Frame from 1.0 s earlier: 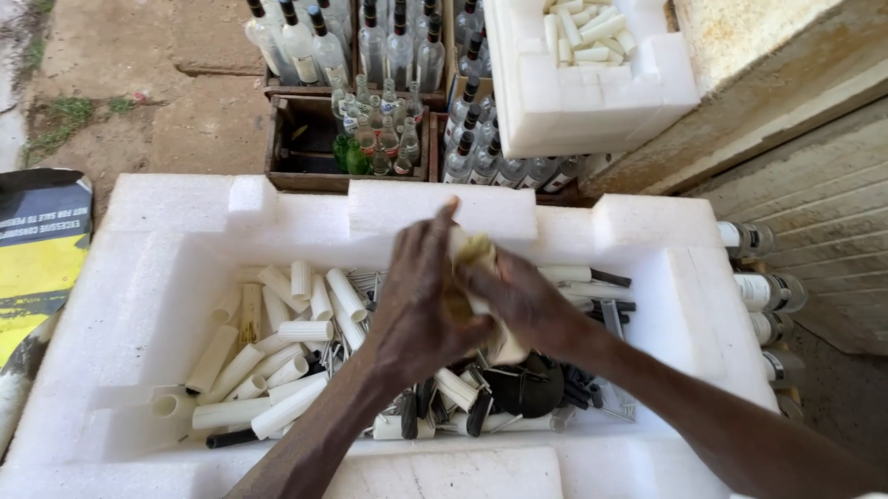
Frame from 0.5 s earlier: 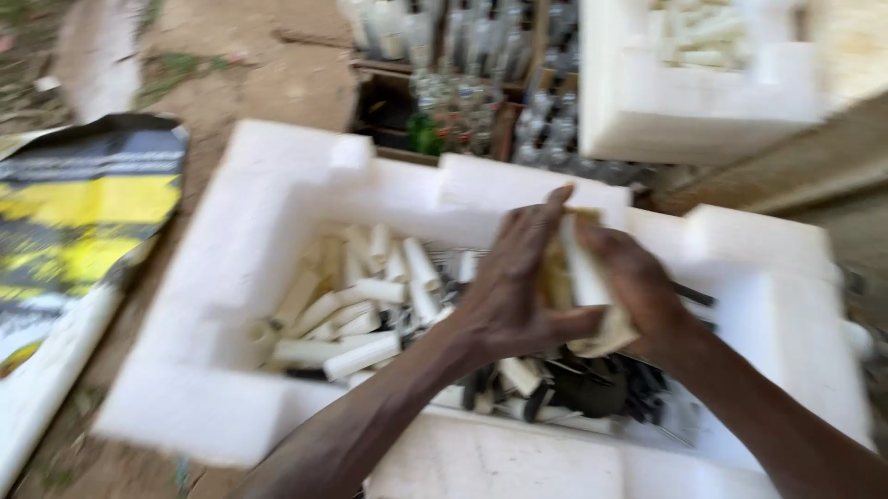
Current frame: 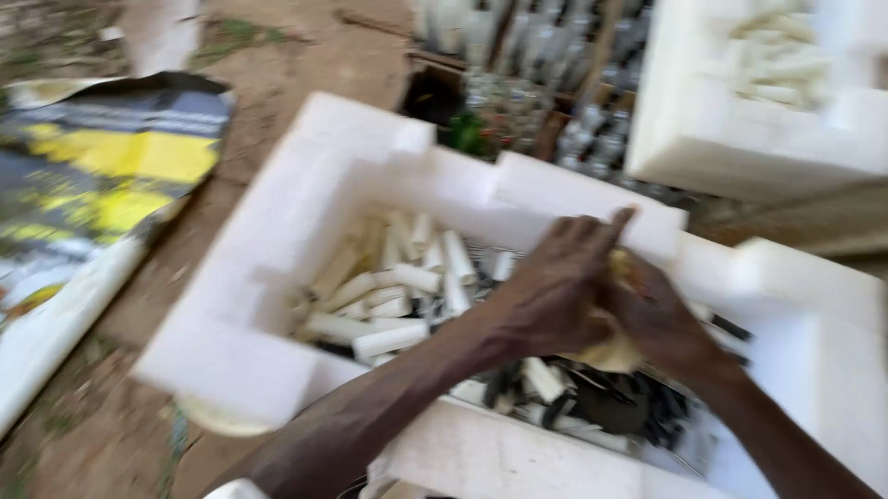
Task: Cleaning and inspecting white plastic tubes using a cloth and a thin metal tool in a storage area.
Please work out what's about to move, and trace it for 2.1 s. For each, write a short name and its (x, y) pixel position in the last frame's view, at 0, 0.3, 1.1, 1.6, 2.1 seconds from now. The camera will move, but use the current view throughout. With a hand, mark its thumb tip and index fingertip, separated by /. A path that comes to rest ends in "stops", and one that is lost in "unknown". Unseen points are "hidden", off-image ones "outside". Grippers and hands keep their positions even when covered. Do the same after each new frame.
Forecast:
white ribbed plastic tube: (627, 288) (625, 294) (649, 257) (778, 167) hidden
beige cloth: (612, 322) (610, 314) (586, 373) stops
left hand: (602, 331)/(630, 206) (615, 327)/(629, 195) (650, 317)/(635, 185) (628, 286)/(628, 213) (594, 207)/(589, 174)
right hand: (590, 271)/(579, 269) (612, 248)/(586, 267) (667, 296)/(624, 259) (806, 152)/(775, 151) (686, 217)/(641, 209)

